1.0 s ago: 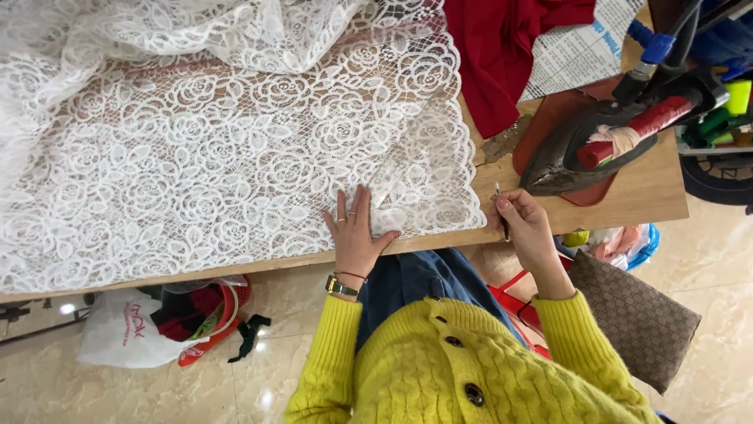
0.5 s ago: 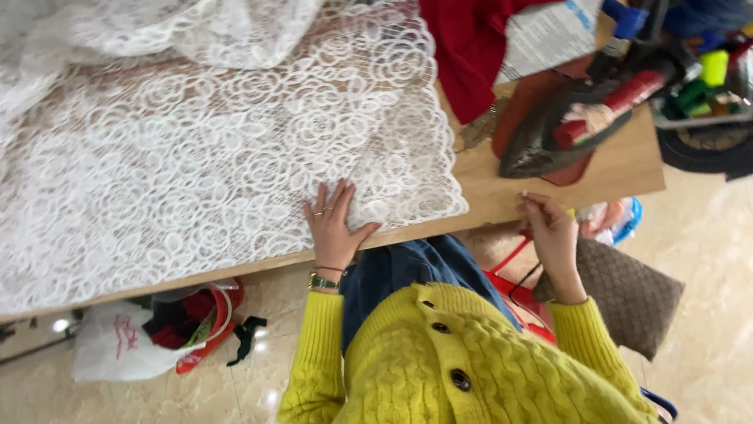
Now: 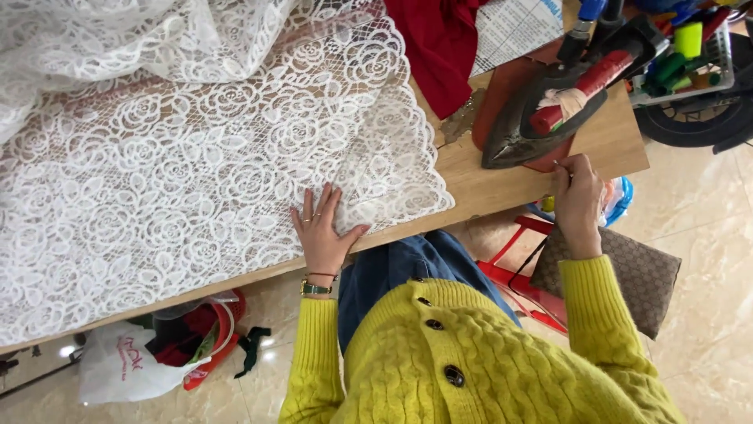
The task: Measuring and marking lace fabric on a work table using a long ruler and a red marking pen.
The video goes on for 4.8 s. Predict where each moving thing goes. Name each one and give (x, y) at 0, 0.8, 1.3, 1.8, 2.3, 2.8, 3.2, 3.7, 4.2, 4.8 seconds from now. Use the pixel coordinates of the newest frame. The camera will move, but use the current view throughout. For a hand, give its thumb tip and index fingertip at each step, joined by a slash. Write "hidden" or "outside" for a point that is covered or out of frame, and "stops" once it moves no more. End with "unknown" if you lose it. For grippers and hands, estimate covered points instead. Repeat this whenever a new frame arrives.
left hand: (370, 225)/(340, 189) (368, 225)/(341, 189) (368, 223)/(341, 188) (369, 223)/(342, 187) (353, 222)/(330, 189) (329, 229)/(323, 204) (334, 231)/(316, 201) (343, 232)/(325, 197) (342, 235)/(326, 201) (337, 228)/(324, 201)
right hand: (560, 167)/(563, 165) (557, 170)/(556, 175) (556, 168)/(557, 171) (563, 170)/(566, 163) (444, 216)/(442, 192) (433, 216)/(444, 190) (433, 219)/(436, 197) (428, 215)/(434, 196) stops

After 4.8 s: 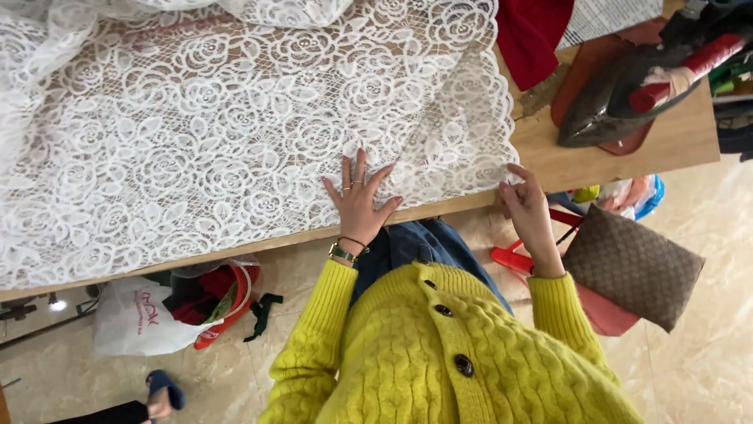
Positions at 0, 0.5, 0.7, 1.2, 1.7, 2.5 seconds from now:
thin dark marking pen: hidden (487, 264) (489, 263) (530, 153) (502, 70) (507, 81)
left hand: (403, 195)/(391, 166) (399, 192)/(393, 166) (396, 190)/(391, 167) (445, 161)/(442, 135) (476, 145)/(471, 91) (477, 147)/(474, 90)
right hand: (504, 185)/(508, 167) (488, 258)/(491, 251) (492, 267)/(474, 259) (531, 146)/(521, 152) (502, 71)/(498, 57) (505, 82)/(497, 71)

